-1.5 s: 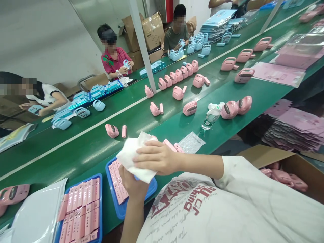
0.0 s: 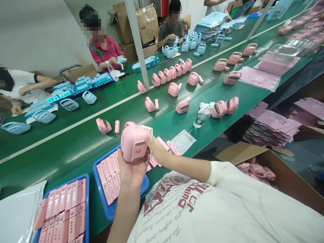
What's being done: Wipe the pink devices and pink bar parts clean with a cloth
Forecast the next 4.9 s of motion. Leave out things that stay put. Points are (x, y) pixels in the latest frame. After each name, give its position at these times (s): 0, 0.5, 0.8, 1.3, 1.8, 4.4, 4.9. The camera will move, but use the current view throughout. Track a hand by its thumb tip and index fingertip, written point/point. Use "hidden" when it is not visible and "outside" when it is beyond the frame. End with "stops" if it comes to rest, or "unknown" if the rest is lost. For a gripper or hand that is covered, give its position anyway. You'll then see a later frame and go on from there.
white wiping cloth: (149, 137) (140, 141) (144, 137) (156, 142) (155, 139) (215, 169) (210, 167)
pink speaker device with handle: (134, 142) (130, 142) (133, 145) (135, 146) (144, 156) hidden hidden
left hand: (121, 147)/(134, 140) (125, 148)/(135, 138) (125, 150)/(136, 142) (127, 149)/(142, 145) (156, 164)/(131, 145) unknown
right hand: (146, 133)/(134, 128) (144, 159)/(132, 147) (156, 148)/(144, 145) (155, 132)/(148, 138) (155, 139)/(155, 145) (213, 155)/(214, 156) (212, 149)/(214, 149)

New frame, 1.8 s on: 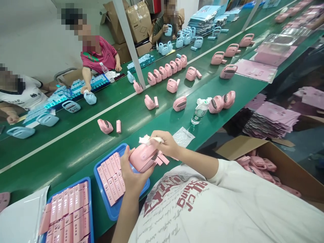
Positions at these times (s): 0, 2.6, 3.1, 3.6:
white wiping cloth: (150, 140) (214, 166) (209, 163) hidden
pink speaker device with handle: (143, 157) hidden hidden (86, 140)
right hand: (149, 140)/(151, 146) (212, 151)/(213, 152) (210, 146)/(213, 146) (198, 134)/(200, 135)

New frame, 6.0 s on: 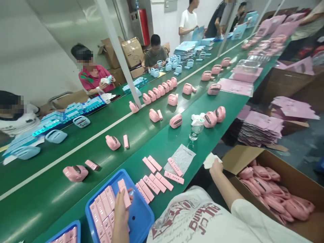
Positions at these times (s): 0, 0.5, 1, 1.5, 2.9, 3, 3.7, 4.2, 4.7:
white wiping cloth: hidden (154, 175) (177, 154) (180, 165) (164, 163) (179, 161) (185, 163) (173, 170) (147, 178)
pair of pink bar parts: (124, 193) (155, 186) (154, 182) (158, 191) (162, 177) (165, 172) (169, 168) hidden hidden
pair of pink bar parts: hidden hidden hidden (125, 214) (125, 214) (125, 214) (122, 216) (140, 203) (143, 197)
left hand: (126, 187)/(128, 187) (138, 171)/(158, 168) (150, 183)/(160, 184) (149, 183)/(161, 176) (158, 167)/(162, 167) (166, 168)/(163, 166) (132, 202)/(125, 201) (142, 203)/(143, 200) unknown

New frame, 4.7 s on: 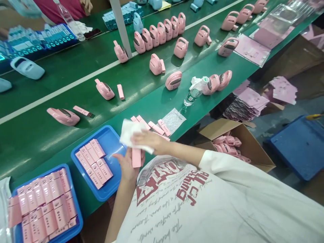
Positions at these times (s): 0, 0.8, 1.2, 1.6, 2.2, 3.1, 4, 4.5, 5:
white wiping cloth: (133, 134) (157, 126) (146, 117) (154, 112) (144, 126) (163, 133) (165, 133) (167, 125) (144, 122)
pair of pink bar parts: (128, 151) (136, 139) (146, 132) (145, 132) (153, 140) (151, 147) (156, 127) (155, 121) (155, 121)
pair of pink bar parts: (105, 169) (105, 169) (105, 169) (105, 169) (105, 169) (105, 169) (116, 164) (114, 164) (139, 147)
right hand: (145, 149)/(133, 147) (163, 114)/(161, 117) (153, 129)/(141, 126) (159, 109)/(149, 110) (154, 129)/(146, 121) (155, 143)/(144, 136) (153, 128)/(153, 126) (161, 115)/(158, 115) (150, 118)/(139, 119)

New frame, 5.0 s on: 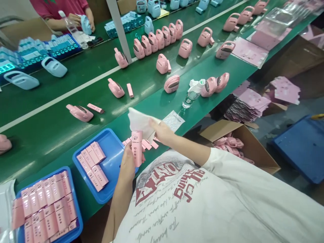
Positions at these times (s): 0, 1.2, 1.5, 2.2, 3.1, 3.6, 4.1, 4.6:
white wiping cloth: (141, 124) (150, 123) (143, 163) (156, 136) (171, 127) (169, 122) (136, 132) (154, 123)
pair of pink bar parts: (137, 148) (143, 148) (140, 141) (143, 147) (165, 125) stops
pair of pink bar parts: (100, 175) (100, 175) (100, 175) (100, 175) (101, 174) (119, 160) (139, 150) (141, 138)
left hand: (129, 149)/(138, 143) (134, 142)/(143, 141) (132, 138)/(147, 143) (134, 140)/(145, 136) (106, 169)/(99, 170) (120, 164)/(122, 157) (114, 147)/(140, 139) (137, 139)/(146, 135)
right hand: (147, 121)/(136, 122) (160, 126)/(146, 123) (154, 175)/(149, 178) (158, 127)/(158, 134) (169, 130)/(171, 129) (174, 115)/(170, 116) (141, 145)/(133, 143) (158, 115)/(153, 115)

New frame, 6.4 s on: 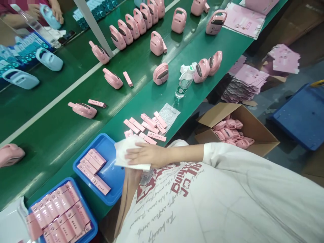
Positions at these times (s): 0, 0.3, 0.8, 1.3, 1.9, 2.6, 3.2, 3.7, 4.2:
white wiping cloth: (130, 153) (130, 151) (158, 126) (158, 110) (116, 149) (134, 127) (113, 143) (136, 124) (120, 134)
pair of pink bar parts: hidden (137, 148) (154, 120) stops
pair of pink bar parts: (101, 185) (101, 185) (97, 192) (103, 176) (102, 173) (99, 166) (104, 165) (104, 157) (127, 150)
right hand: (139, 160)/(126, 159) (137, 147)/(137, 151) (152, 121)/(154, 123) (159, 102)/(156, 104) (130, 160)/(115, 161) (136, 111)/(135, 114) (128, 152)/(117, 152) (137, 116)/(134, 114) (130, 149)/(115, 147)

